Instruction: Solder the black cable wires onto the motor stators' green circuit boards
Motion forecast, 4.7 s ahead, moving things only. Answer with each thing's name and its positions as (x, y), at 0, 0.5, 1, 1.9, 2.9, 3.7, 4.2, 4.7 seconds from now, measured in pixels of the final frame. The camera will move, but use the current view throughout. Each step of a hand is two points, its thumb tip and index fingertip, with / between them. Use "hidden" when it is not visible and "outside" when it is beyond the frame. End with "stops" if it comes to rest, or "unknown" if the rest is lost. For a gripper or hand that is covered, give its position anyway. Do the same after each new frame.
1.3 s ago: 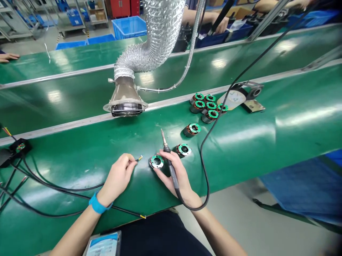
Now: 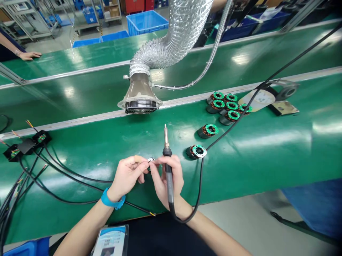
soldering iron: (169, 173) (172, 175) (172, 171) (201, 185) (201, 180) (201, 177) (205, 179) (200, 182)
left hand: (150, 163)/(148, 165) (153, 168)/(150, 174) (149, 165)/(151, 168) (151, 165)/(151, 167) (151, 165)/(152, 167) (150, 165)/(152, 168) (150, 165)/(152, 169) (149, 170)/(151, 171)
right hand: (153, 164)/(158, 161) (156, 169)/(159, 165) (155, 171)/(157, 157) (189, 175)/(179, 177) (191, 170)/(181, 173) (191, 166)/(181, 171) (194, 169)/(183, 173) (186, 173)/(177, 176)

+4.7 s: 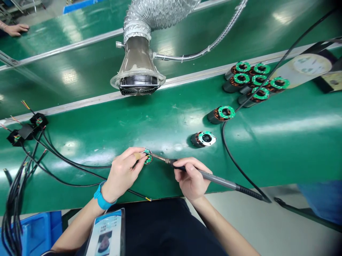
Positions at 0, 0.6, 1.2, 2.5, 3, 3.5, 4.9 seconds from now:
soldering iron: (200, 174) (199, 174) (202, 176) (202, 152) hidden hidden (163, 166)
motor stator with green circuit board: (146, 156) (147, 157) (147, 157) (61, 66) (10, 79) stops
motor stator with green circuit board: (204, 139) (204, 139) (204, 139) (191, 141) hidden hidden (147, 151)
black cable with junction box: (72, 162) (73, 162) (73, 162) (21, 151) (46, 133) stops
black cable with junction box: (83, 170) (83, 170) (83, 170) (83, 170) (83, 170) (83, 170) (62, 163)
left hand: (145, 158)/(147, 159) (145, 158)/(146, 159) (145, 158)/(146, 159) (89, 72)/(83, 76) unknown
right hand: (186, 162)/(175, 165) (184, 164)/(173, 167) (190, 165)/(178, 166) (187, 144)/(198, 130) unknown

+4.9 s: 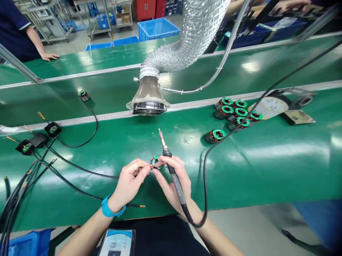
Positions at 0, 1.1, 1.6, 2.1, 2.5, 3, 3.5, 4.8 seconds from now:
soldering iron: (174, 176) (171, 183) (175, 174) (163, 173) (177, 177) (198, 197) (199, 190) (202, 185)
motor stator with green circuit board: (157, 163) (157, 163) (157, 163) (151, 167) stops
black cable with junction box: (80, 168) (79, 173) (78, 180) (80, 179) (84, 174) (85, 174) (87, 173) (90, 172)
left hand: (150, 166)/(152, 170) (154, 177)/(152, 180) (145, 166)/(145, 168) (144, 165)/(145, 163) (148, 168)/(149, 169) stops
right hand: (157, 169)/(160, 158) (158, 175)/(156, 170) (155, 168)/(164, 157) (147, 174)/(149, 160) (163, 173)/(162, 164) (184, 183)/(172, 184) (186, 176)/(175, 180) (191, 173)/(180, 176)

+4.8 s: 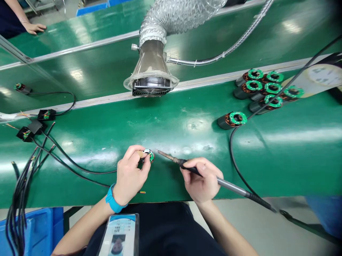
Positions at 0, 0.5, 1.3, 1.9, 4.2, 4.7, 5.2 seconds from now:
soldering iron: (208, 176) (202, 172) (208, 166) (228, 133) hidden hidden hidden
motor stator with green circuit board: (149, 156) (148, 156) (149, 156) (149, 157) (37, 80) stops
motor stator with green circuit board: (232, 120) (232, 120) (232, 120) (222, 123) hidden hidden hidden
black cable with junction box: (77, 165) (77, 164) (78, 163) (79, 163) (61, 125) stops
black cable with junction box: (77, 174) (77, 174) (77, 174) (77, 174) (90, 169) (93, 172) (80, 177)
left hand: (147, 156)/(147, 159) (147, 156)/(148, 158) (147, 155)/(147, 159) (147, 156)/(147, 159) (147, 166)/(144, 161) (151, 158)/(149, 154) (143, 159)/(148, 156)
right hand: (195, 162)/(182, 166) (184, 159)/(172, 165) (193, 153)/(181, 159) (218, 126)/(222, 109) unknown

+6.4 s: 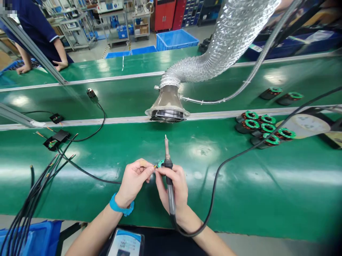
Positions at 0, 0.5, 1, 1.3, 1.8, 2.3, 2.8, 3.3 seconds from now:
soldering iron: (170, 185) (175, 178) (177, 190) (182, 200) (178, 175) (182, 180) (218, 206) (220, 201)
motor stator with green circuit board: (161, 166) (161, 171) (163, 173) (163, 173) (167, 166) (172, 171) (168, 169) (168, 170)
black cable with junction box: (88, 174) (94, 188) (95, 182) (94, 181) (96, 176) (106, 172) (109, 171) (111, 170)
left hand: (157, 167)/(154, 170) (162, 182)/(163, 182) (168, 194)/(162, 193) (168, 194)/(163, 197) (157, 165)/(157, 167) (168, 167)/(169, 170) stops
right hand: (161, 173)/(159, 170) (164, 179)/(163, 172) (170, 185)/(162, 186) (169, 188)/(160, 188) (162, 169)/(169, 160) (167, 174)/(173, 161) (204, 191)/(194, 192) (207, 186)/(195, 188)

